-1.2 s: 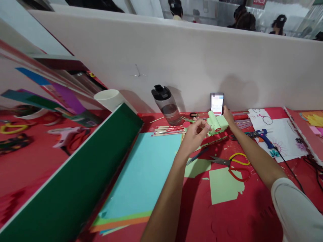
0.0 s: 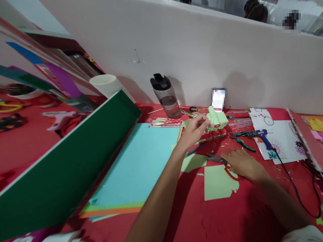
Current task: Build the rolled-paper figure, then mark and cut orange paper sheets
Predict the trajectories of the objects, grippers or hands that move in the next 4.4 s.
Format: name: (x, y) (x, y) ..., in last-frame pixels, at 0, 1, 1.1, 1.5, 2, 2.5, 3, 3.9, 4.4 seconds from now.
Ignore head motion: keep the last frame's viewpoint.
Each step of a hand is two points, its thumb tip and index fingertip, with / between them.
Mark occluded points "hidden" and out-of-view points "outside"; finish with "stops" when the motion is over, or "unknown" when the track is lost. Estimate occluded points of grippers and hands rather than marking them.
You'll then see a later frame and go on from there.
scissors with red and yellow handles: (225, 162) (229, 138) (229, 138) (230, 137) (230, 138) (228, 137) stops
tiny light green paper piece: hidden (211, 117) (212, 118) (217, 121) stops
left hand: (212, 120)/(208, 126) (214, 116)/(209, 124) (216, 117)/(212, 126) (220, 119)/(216, 128) (221, 120)/(217, 128) (221, 120)/(216, 128) (221, 120)/(216, 128) (223, 122)/(215, 130) (223, 123)/(214, 131)
right hand: (232, 164)/(223, 159) (223, 149)/(224, 142) (224, 146)/(223, 141) (224, 143)/(224, 141) (223, 143)/(224, 141) stops

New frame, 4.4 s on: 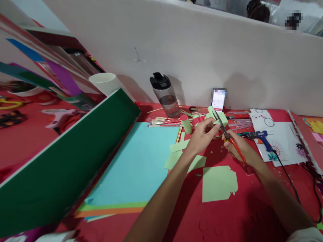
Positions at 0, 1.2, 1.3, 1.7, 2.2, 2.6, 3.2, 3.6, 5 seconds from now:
scissors with red and yellow handles: (227, 136) (234, 132) (239, 130) (239, 130) (237, 131) (239, 129) (240, 127) (227, 137) (226, 138)
tiny light green paper piece: (217, 123) (220, 127) (223, 131) (225, 138) (224, 139) (227, 136) (223, 131) (218, 122) (218, 122)
left hand: (223, 124)/(213, 132) (224, 130)/(217, 136) (225, 134)/(219, 141) (227, 142)/(221, 147) (227, 142)/(221, 147) (227, 136)/(224, 141) (225, 129)/(219, 134) (219, 122)/(214, 128) (220, 122)/(216, 128)
right hand: (220, 144)/(223, 142) (222, 140)/(228, 137) (225, 139)/(231, 132) (226, 141)/(231, 131) (224, 141)/(230, 132) (226, 138)/(232, 131) (227, 136)/(233, 130) (218, 149)/(221, 141) (219, 144)/(221, 142)

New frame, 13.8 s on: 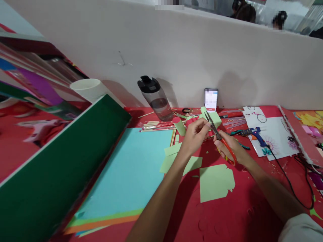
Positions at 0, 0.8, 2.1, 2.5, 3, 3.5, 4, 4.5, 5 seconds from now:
scissors with red and yellow handles: (219, 136) (220, 136) (225, 136) (225, 136) (225, 136) (225, 136) (228, 132) (229, 151) (230, 160)
left hand: (211, 123)/(207, 132) (213, 124)/(209, 133) (214, 130)/(209, 138) (213, 129)/(208, 136) (213, 129)/(208, 136) (213, 129)/(208, 137) (211, 127)/(207, 135) (206, 125)/(201, 133) (213, 132)/(207, 138)
right hand: (211, 143)/(214, 143) (213, 141)/(216, 142) (222, 143)/(224, 142) (222, 144)/(224, 143) (221, 145)/(223, 143) (221, 145)/(224, 143) (223, 139)/(228, 139) (238, 157)/(231, 156) (227, 155)/(225, 154)

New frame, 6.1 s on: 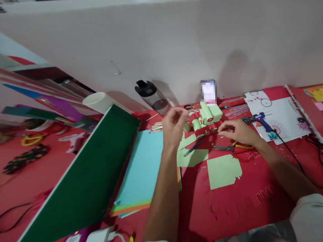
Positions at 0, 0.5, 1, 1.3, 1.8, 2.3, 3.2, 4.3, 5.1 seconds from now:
tiny light green paper piece: (218, 132) (220, 133) (223, 130) (226, 129) (226, 130) (224, 130) (222, 132) (220, 128) (220, 130)
light green paper roll with red end: (186, 127) (184, 125) (190, 127) (212, 135) (216, 134) (217, 137) stops
left hand: (188, 111)/(187, 114) (185, 121)/(178, 112) (190, 124)/(185, 113) (215, 136)/(216, 127) (220, 133)/(221, 121) (219, 131)/(218, 124) (221, 133)/(222, 129) (217, 128)/(217, 132) (219, 132)/(219, 133)
right hand: (219, 133)/(219, 135) (220, 134)/(221, 135) (224, 130)/(225, 131) (227, 130)/(227, 130) (227, 129)/(227, 130) (227, 129)/(226, 132) (223, 133)/(223, 129) (222, 130)/(223, 125) (220, 133)/(221, 127)

